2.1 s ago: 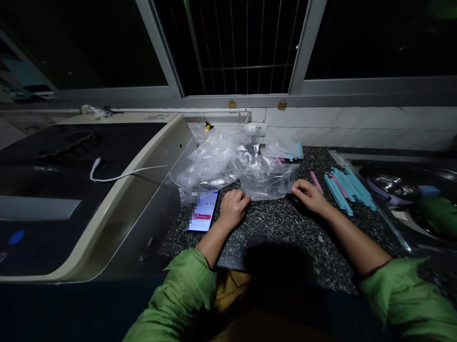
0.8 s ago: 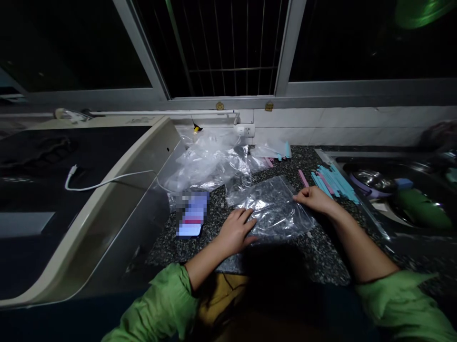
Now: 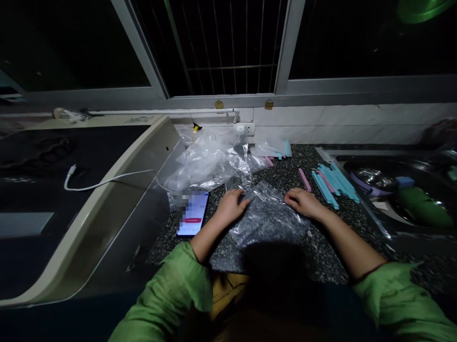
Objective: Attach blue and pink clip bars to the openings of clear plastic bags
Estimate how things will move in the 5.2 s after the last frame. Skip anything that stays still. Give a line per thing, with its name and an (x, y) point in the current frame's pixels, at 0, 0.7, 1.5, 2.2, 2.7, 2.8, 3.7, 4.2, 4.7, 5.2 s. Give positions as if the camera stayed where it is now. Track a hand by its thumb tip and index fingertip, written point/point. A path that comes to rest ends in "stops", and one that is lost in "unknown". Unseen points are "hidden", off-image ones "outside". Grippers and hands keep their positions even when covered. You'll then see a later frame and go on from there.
clear plastic zip bag: (267, 217) (258, 226) (250, 229) (249, 230) (249, 232) (250, 233) (250, 234) (251, 235) (252, 232) (253, 227)
left hand: (249, 201)/(247, 194) (248, 195)/(247, 196) (242, 194)/(240, 196) (243, 196)/(241, 198) (246, 199)/(244, 200) (246, 200)/(245, 201) (244, 198)/(242, 199) (245, 199)/(243, 201) (243, 197)/(242, 199) (240, 193)/(237, 194)
right hand: (285, 199)/(286, 204) (270, 201)/(270, 196) (247, 200)/(252, 201) (248, 201)/(253, 202) (245, 201)/(250, 203) (245, 201)/(249, 203) (251, 200)/(256, 203) (252, 201)/(256, 203) (259, 199)/(264, 202) (269, 191)/(275, 195)

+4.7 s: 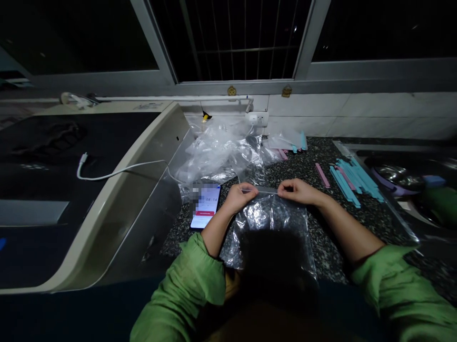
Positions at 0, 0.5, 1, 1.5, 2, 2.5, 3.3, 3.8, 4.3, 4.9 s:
clear plastic zip bag: (268, 228) (269, 223) (271, 220) (277, 218) (289, 227) (273, 206) (269, 197) (272, 195) (273, 197) (273, 214)
left hand: (259, 191)/(257, 193) (256, 187)/(253, 188) (253, 184)/(250, 185) (255, 184)/(253, 186) (267, 204)/(266, 204) (254, 185)/(253, 187) (235, 185)/(236, 187) (242, 190)/(241, 191) (240, 191)/(240, 188) (240, 192)/(242, 194)
right hand: (276, 194)/(280, 197) (289, 186)/(292, 191) (291, 184)/(294, 187) (296, 180)/(298, 182) (289, 182)/(293, 184) (300, 178)/(300, 176) (292, 195)/(292, 192) (297, 194)/(300, 194) (305, 193)/(306, 194) (302, 193)/(295, 195)

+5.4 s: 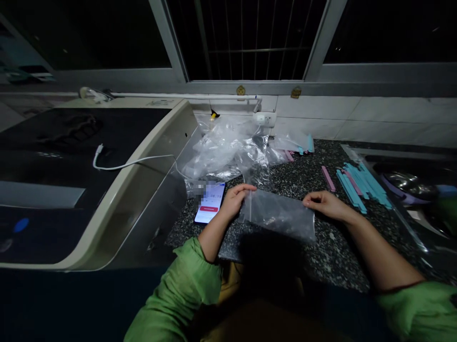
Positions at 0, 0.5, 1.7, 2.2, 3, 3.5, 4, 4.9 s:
clear plastic zip bag: (278, 214) (280, 215) (279, 235) (279, 228) (262, 235) (260, 231) (266, 212) (265, 219)
left hand: (247, 190)/(255, 190) (259, 193)/(254, 196) (265, 197)/(260, 201) (258, 194)/(253, 198) (264, 196)/(257, 200) (267, 200)/(260, 206) (266, 196)/(253, 205) (275, 195)/(269, 201)
right hand: (302, 204)/(305, 208) (305, 205)/(307, 209) (267, 208)/(272, 211) (270, 197)/(276, 202) (268, 199)/(272, 204) (270, 196)/(274, 201) (277, 179)/(281, 184) (275, 185)/(280, 189)

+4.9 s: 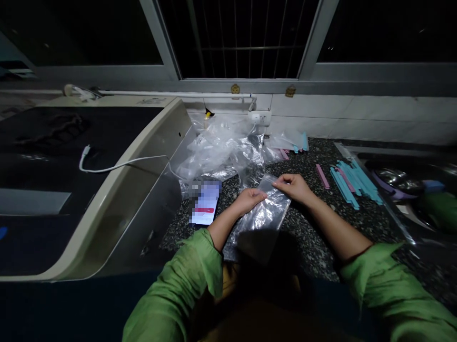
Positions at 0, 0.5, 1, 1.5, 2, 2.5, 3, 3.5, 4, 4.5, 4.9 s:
clear plastic zip bag: (261, 219) (263, 218) (261, 218) (261, 220) (260, 222) (259, 221) (258, 224) (258, 224) (258, 226) (256, 229) (255, 230)
blue clip bar: (341, 186) (341, 186) (341, 183) (333, 181) (319, 175) (294, 177) (278, 181) (265, 186) (260, 190) (257, 193) (256, 194)
left hand: (271, 195)/(265, 200) (270, 195)/(264, 201) (266, 195)/(257, 203) (266, 194)/(261, 203) (265, 197)/(264, 198) (262, 190)/(262, 200) (262, 193)/(264, 196) (260, 194)/(262, 195) (257, 198)/(258, 196) (265, 193)/(262, 200) (263, 192)/(262, 199)
right hand: (271, 184)/(276, 188) (336, 179)/(338, 182) (335, 184)/(343, 186) (331, 185)/(339, 188) (324, 181)/(331, 183) (303, 184)/(308, 185) (289, 188)/(293, 188) (280, 195)/(284, 192) (276, 199)/(279, 196) (274, 201)/(276, 197) (267, 201)/(270, 196)

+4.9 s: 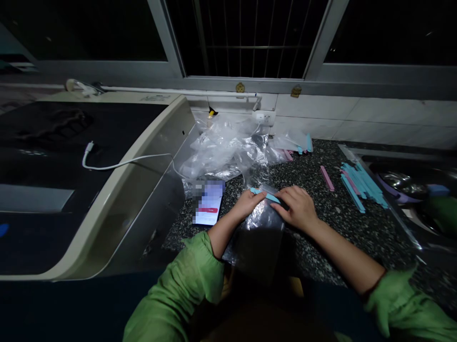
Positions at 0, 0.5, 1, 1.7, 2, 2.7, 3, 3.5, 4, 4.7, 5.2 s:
clear plastic zip bag: (259, 231) (259, 230) (242, 223) (251, 234) (252, 236) (256, 235) (256, 235) (257, 234) (256, 233) (255, 231) (255, 229)
left hand: (268, 193)/(266, 200) (273, 199)/(269, 200) (239, 190)/(238, 193) (257, 201)/(259, 199) (255, 191)/(254, 201) (255, 189)/(254, 199) (255, 187)/(254, 199) (255, 185)/(252, 199) (252, 185)/(251, 198) (249, 184)/(250, 194) (246, 182)/(248, 193)
right hand: (272, 202)/(275, 197) (272, 198)/(274, 196) (272, 199)/(274, 198) (269, 204)/(269, 201) (269, 204)/(270, 201) (270, 203)/(270, 200) (270, 202)/(270, 199) (270, 202)/(270, 199) (272, 202)/(270, 199) (278, 201)/(277, 197) (286, 199)/(284, 195)

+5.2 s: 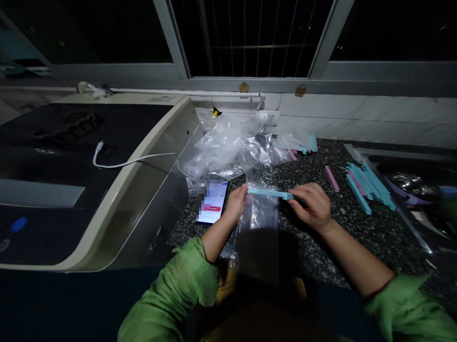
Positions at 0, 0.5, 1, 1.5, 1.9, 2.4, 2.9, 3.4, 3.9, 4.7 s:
blue clip bar: (270, 193) (276, 191) (286, 189) (295, 187) (297, 186) (298, 184) (297, 186) (301, 191) (302, 198) (300, 199)
left hand: (249, 182)/(251, 193) (247, 180)/(249, 191) (243, 180)/(247, 190) (242, 179)/(245, 189) (241, 178)/(245, 189) (241, 178)/(244, 188) (242, 180)/(245, 191) (246, 180)/(248, 193) stops
right hand: (289, 199)/(287, 194) (298, 195)/(295, 190) (305, 192)/(305, 187) (318, 189)/(318, 185) (324, 186)/(321, 182) (329, 182)/(323, 180) (327, 184)/(322, 181) (315, 191)/(314, 185) (291, 198)/(293, 193) (290, 198)/(291, 197)

